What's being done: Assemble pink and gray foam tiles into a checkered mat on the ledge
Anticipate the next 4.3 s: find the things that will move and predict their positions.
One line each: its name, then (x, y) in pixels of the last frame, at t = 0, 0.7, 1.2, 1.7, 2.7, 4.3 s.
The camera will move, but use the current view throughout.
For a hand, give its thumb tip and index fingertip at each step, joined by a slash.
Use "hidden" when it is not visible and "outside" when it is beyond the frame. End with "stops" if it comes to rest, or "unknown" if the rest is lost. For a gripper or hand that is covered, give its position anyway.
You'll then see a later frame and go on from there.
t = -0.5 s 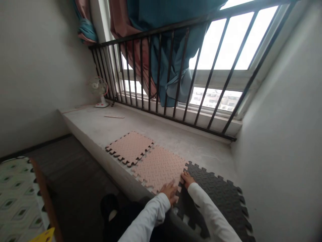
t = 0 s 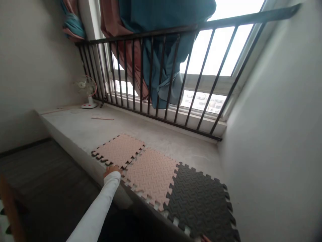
pink foam tile: (119, 150) (201, 192) (198, 194) (200, 169) (201, 159) (201, 160)
left hand: (120, 169)/(117, 169) (186, 207)/(181, 188) unknown

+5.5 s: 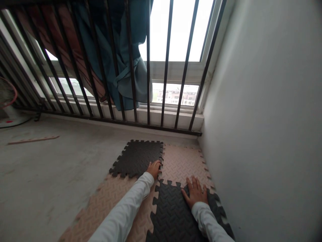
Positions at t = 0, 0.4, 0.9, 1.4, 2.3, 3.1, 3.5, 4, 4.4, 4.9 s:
left hand: (158, 170)/(161, 166) (159, 175)/(163, 170) (159, 178)/(163, 172) (159, 176)/(163, 169) (146, 169)/(135, 162) (126, 173)/(114, 168) (160, 157)/(158, 149) (166, 155)/(164, 152) (168, 151)/(166, 147) (170, 157)/(167, 150)

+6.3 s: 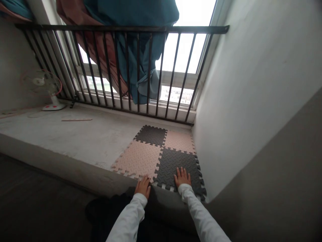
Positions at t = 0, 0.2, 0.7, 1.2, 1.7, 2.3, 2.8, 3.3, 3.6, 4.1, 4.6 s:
left hand: (147, 186)/(150, 178) (147, 191)/(151, 181) (146, 191)/(150, 184) (152, 193)/(156, 186) (150, 193)/(154, 186) (148, 194)/(152, 188) (148, 195)/(151, 189) (149, 196)/(152, 190) (149, 196)/(152, 190) (150, 196)/(153, 190) (150, 189)/(152, 183)

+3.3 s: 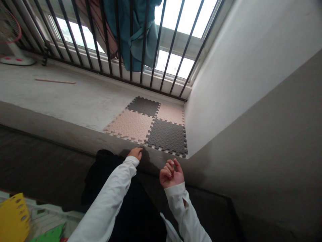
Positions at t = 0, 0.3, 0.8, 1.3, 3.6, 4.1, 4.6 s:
left hand: (140, 153)/(143, 149) (140, 153)/(143, 150) (141, 153)/(144, 150) (141, 148)/(143, 144) (138, 148)/(141, 143) (142, 146)/(144, 141) (142, 140)/(145, 137)
right hand: (174, 159)/(174, 166) (173, 159)/(174, 166) (170, 158)/(170, 161) (171, 158)/(167, 157) (166, 138)/(170, 133) (167, 145)/(170, 135) (168, 145)/(169, 135)

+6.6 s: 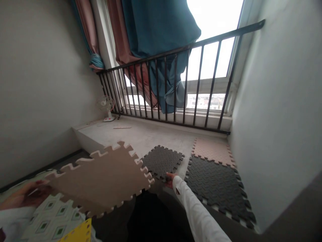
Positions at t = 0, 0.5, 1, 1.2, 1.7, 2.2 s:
pink foam tile: hidden (144, 143) (161, 163) stops
right hand: (165, 171)/(166, 174) (178, 189)/(178, 187) (213, 188)/(214, 182) (212, 189)/(218, 183) (211, 188)/(217, 184) (202, 166)/(203, 162)

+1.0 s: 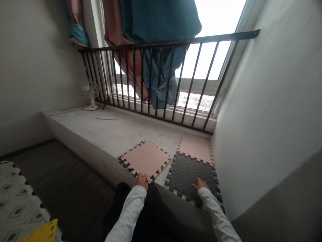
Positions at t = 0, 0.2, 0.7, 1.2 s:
left hand: (145, 182)/(146, 180) (144, 181)/(145, 180) (147, 181)/(147, 179) (156, 188)/(156, 177)
right hand: (192, 184)/(194, 179) (192, 185)/(197, 179) (191, 185)/(196, 180) (185, 163)/(187, 159)

